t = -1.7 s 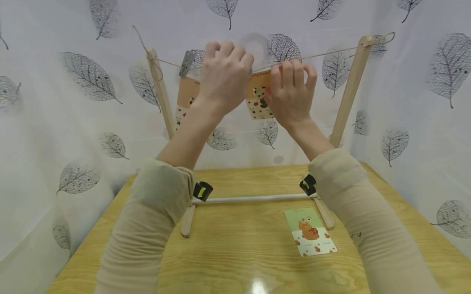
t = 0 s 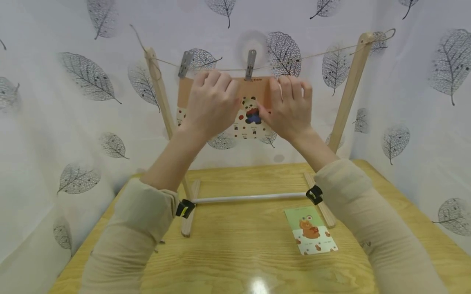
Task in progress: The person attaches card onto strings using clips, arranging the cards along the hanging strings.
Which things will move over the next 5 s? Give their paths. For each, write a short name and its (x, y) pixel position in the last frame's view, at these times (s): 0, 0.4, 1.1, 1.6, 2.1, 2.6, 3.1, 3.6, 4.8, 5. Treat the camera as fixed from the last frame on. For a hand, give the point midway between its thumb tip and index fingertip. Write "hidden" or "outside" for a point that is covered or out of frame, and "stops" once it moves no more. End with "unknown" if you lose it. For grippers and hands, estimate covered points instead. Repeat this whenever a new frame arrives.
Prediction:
green card with orange animal: (311, 230) (311, 230) (311, 230) (311, 230) (311, 230) (311, 230) (311, 230) (309, 228) (309, 221) (309, 220)
left hand: (234, 90) (232, 107) (211, 149) (189, 173) (170, 197) (157, 229) (156, 244) (160, 244) (164, 233) (165, 228)
right hand: (266, 89) (270, 100) (294, 150) (299, 182) (298, 198) (302, 205) (304, 212) (305, 212) (310, 204) (310, 203)

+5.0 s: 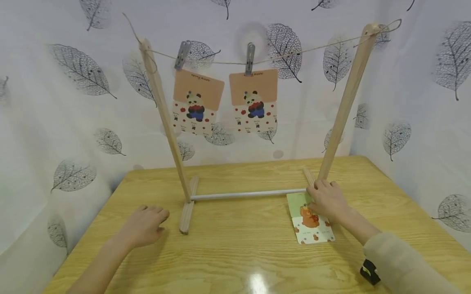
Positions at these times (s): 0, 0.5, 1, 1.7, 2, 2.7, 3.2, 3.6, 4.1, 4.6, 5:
green card with orange animal: (310, 218) (311, 215) (311, 209) (315, 195) (316, 187) (322, 162) (327, 151) (325, 137) (326, 122) (326, 119) (327, 114)
gray clip: hidden (178, 213) (194, 202) (220, 184) (230, 176) (249, 160) (264, 146) (271, 128) (280, 107) (291, 79) (290, 64)
left hand: (163, 227) (177, 208) (195, 196) (219, 179) (231, 171) (251, 153) (265, 140) (270, 123) (280, 102) (288, 73) (288, 62)
right hand: (310, 200) (313, 195) (315, 186) (322, 172) (324, 166) (334, 139) (340, 125) (342, 112) (344, 94) (342, 92) (344, 86)

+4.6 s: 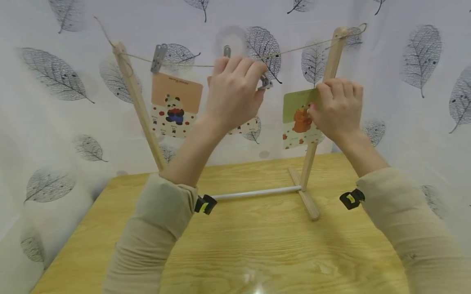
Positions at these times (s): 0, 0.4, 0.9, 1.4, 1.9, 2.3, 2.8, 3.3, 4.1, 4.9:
green card with orange animal: (302, 119) (303, 114) (300, 114) (299, 113) (299, 113) (298, 114) (298, 110) (295, 103) (293, 95) (296, 90)
gray clip: (264, 82) (263, 67) (261, 57) (258, 61) (259, 60) hidden hidden hidden hidden hidden
left hand: (263, 76) (263, 65) (259, 55) (252, 56) (250, 55) (251, 60) (260, 58) (273, 59) (286, 56) (288, 57)
right hand: (316, 92) (318, 87) (315, 86) (314, 85) (315, 85) (312, 85) (315, 81) (315, 77) (317, 67) (319, 61)

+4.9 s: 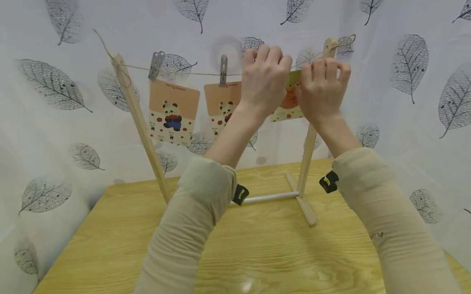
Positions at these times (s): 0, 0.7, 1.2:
green card with orange animal: (290, 97) (288, 102) (286, 111)
right hand: (310, 69) (303, 69) (296, 75)

